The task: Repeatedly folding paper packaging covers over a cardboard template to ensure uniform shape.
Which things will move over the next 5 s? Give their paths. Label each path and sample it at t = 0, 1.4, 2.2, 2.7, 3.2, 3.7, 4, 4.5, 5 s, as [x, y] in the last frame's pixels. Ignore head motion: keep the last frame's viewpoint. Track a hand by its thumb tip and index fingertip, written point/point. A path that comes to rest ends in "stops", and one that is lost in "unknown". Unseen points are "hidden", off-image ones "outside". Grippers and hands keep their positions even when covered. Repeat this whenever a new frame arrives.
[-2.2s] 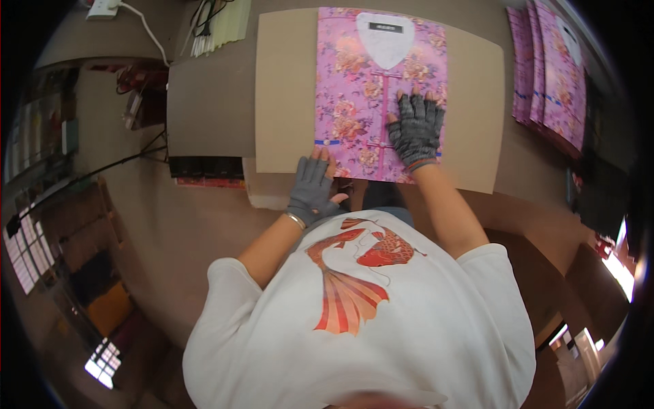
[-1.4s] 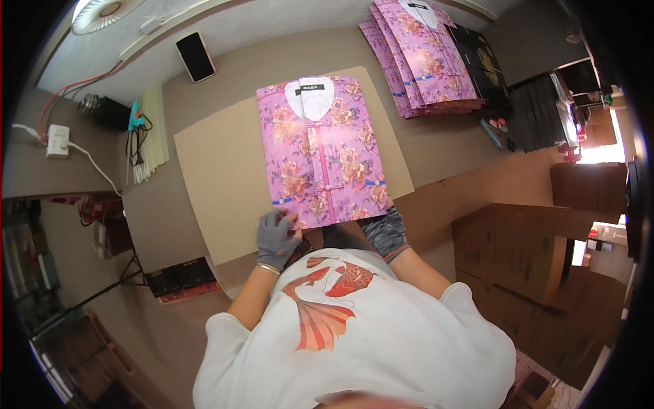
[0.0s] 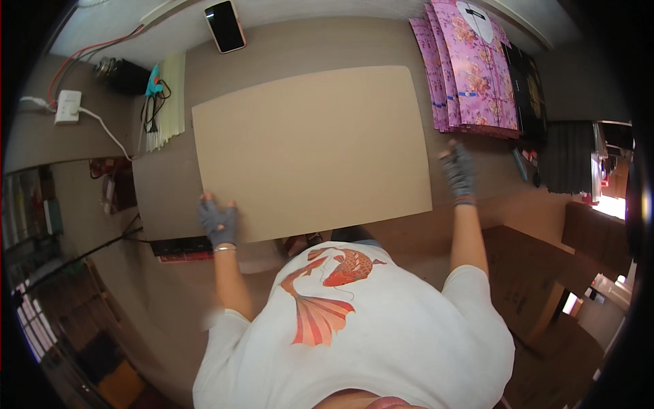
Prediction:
left hand: [229, 203]/[208, 193] [302, 187]/[290, 146] [297, 204]/[295, 147] [305, 203]/[292, 143] [314, 196]/[296, 142] [320, 197]/[311, 146] [313, 190]/[309, 151] [316, 192]/[309, 155] [322, 196]/[310, 149]
right hand: [441, 156]/[451, 144] [443, 165]/[441, 144] [322, 166]/[318, 138] [319, 177]/[317, 147] [320, 178]/[318, 147] [326, 150]/[325, 120] [325, 114]/[332, 83] [341, 142]/[344, 113] [330, 159]/[329, 139]

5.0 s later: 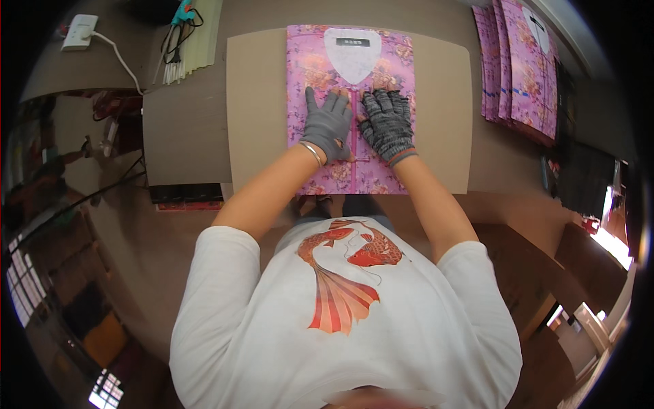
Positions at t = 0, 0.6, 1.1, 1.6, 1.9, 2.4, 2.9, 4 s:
pink floral paper shirt cover: [352, 107] [348, 107] [354, 111] [367, 121] [391, 122] [532, 77] [531, 65] [531, 65]
left hand: [350, 158]/[344, 104] [319, 29]/[299, 2] [319, 211]/[306, 173] [305, 152]/[308, 147] [334, 163]/[342, 163] [330, 153]/[331, 152] [266, 146]/[261, 138] [264, 142]/[247, 102]
right hand: [364, 120]/[366, 97] [358, 125]/[357, 97] [369, 127]/[376, 101] [431, 178]/[426, 165] [416, 175]/[409, 183] [530, 138]/[527, 141] [498, 131]/[506, 130] [474, 155]/[482, 135]

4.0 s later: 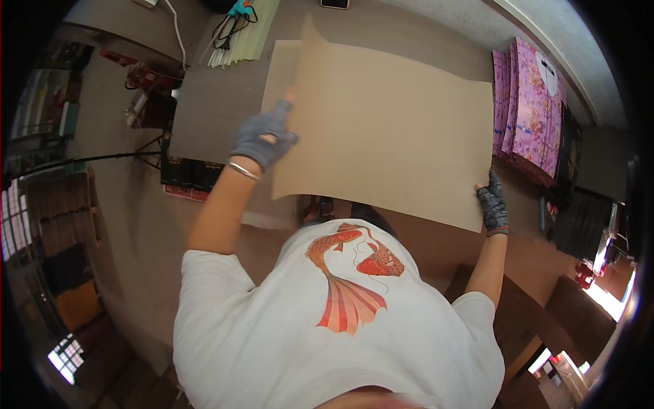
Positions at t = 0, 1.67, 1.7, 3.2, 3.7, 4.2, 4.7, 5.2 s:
pink floral paper shirt cover: [378, 133] [370, 134] [370, 134] [372, 123] [372, 123] [371, 125] [376, 129] [405, 132]
right hand: [477, 184]/[486, 168] [369, 147]/[372, 123] [369, 148]/[372, 124] [387, 219]/[388, 196] [371, 135]/[375, 112] [376, 132]/[380, 109] [397, 207]/[408, 184] [418, 195]/[423, 190]

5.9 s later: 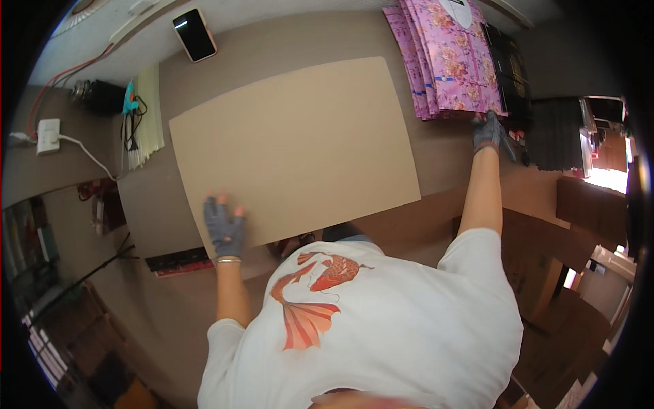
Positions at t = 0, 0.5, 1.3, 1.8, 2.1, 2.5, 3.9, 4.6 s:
pink floral paper shirt cover: [298, 151] [297, 155] [293, 158] [297, 158] [294, 164] [292, 161] stops
left hand: [239, 208]/[220, 193] [210, 212]/[191, 210] [271, 220]/[244, 171] [279, 218]/[277, 158] [279, 221]/[277, 159] [281, 217]/[266, 155] [295, 204]/[284, 168] [300, 203]/[284, 158]
right hand: [485, 110]/[483, 114] [407, 159]/[424, 141] [418, 164]/[418, 141] [400, 131]/[376, 114] [366, 145]/[358, 109] [293, 174]/[289, 149] [294, 136]/[295, 102] [342, 243]/[333, 217]

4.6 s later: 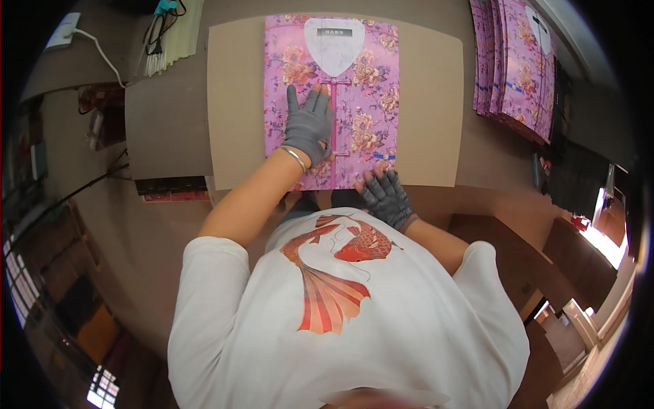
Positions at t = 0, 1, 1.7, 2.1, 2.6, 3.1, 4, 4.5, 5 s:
pink floral paper shirt cover: [332, 102] [331, 106] [336, 113] [354, 111] [516, 88] [530, 69] stops
pink floral paper shirt cover: hidden hidden hidden [339, 102] [339, 102] [339, 102] [316, 105] [328, 102] [336, 113]
left hand: [329, 154]/[325, 101] [295, 16]/outside [288, 189]/[284, 165] [306, 188]/[310, 167] [292, 157]/[291, 133] [223, 138]/[199, 126] [195, 135]/[197, 123] [300, 154]/[306, 92] [300, 159]/[313, 96]
right hand: [360, 208]/[359, 178] [338, 118]/[337, 90] [371, 173]/[390, 149] [367, 169]/[373, 161] [510, 144]/[510, 145] [494, 148]/[502, 145] [453, 146]/[456, 130] [459, 154]/[466, 131] [463, 142]/[471, 116]

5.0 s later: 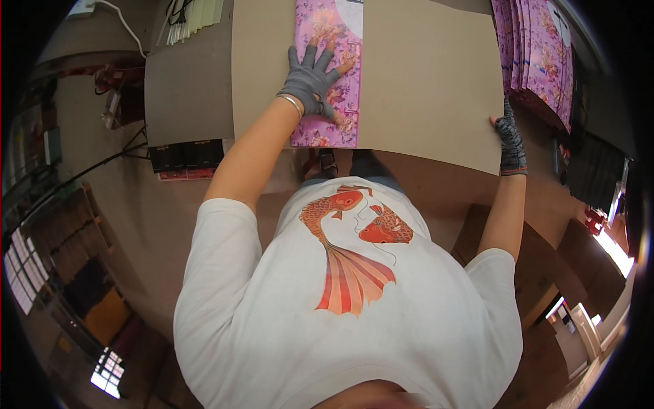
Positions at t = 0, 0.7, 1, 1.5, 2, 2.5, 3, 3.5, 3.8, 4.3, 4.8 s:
pink floral paper shirt cover: [373, 77] [362, 71] [360, 73] [361, 71] [360, 70] [363, 67] [362, 71] [362, 71] [362, 69] [364, 61] [363, 62]
left hand: [333, 123]/[348, 62] [335, 123]/[337, 54] [336, 123]/[338, 53] [354, 116]/[342, 53] [358, 112]/[349, 53] [354, 117]/[341, 57] [355, 116]/[348, 58] [356, 116]/[353, 60] [361, 98]/[359, 62] [351, 102]/[353, 74] [354, 107]/[353, 63]
right hand: [491, 115]/[497, 93] [367, 83]/[378, 44] [358, 79]/[359, 54] [356, 79]/[358, 53] [358, 77]/[368, 47] [360, 85]/[364, 50] [360, 82]/[364, 49] [360, 83]/[365, 50] [366, 84]/[369, 48] outside [388, 164]/[388, 131]

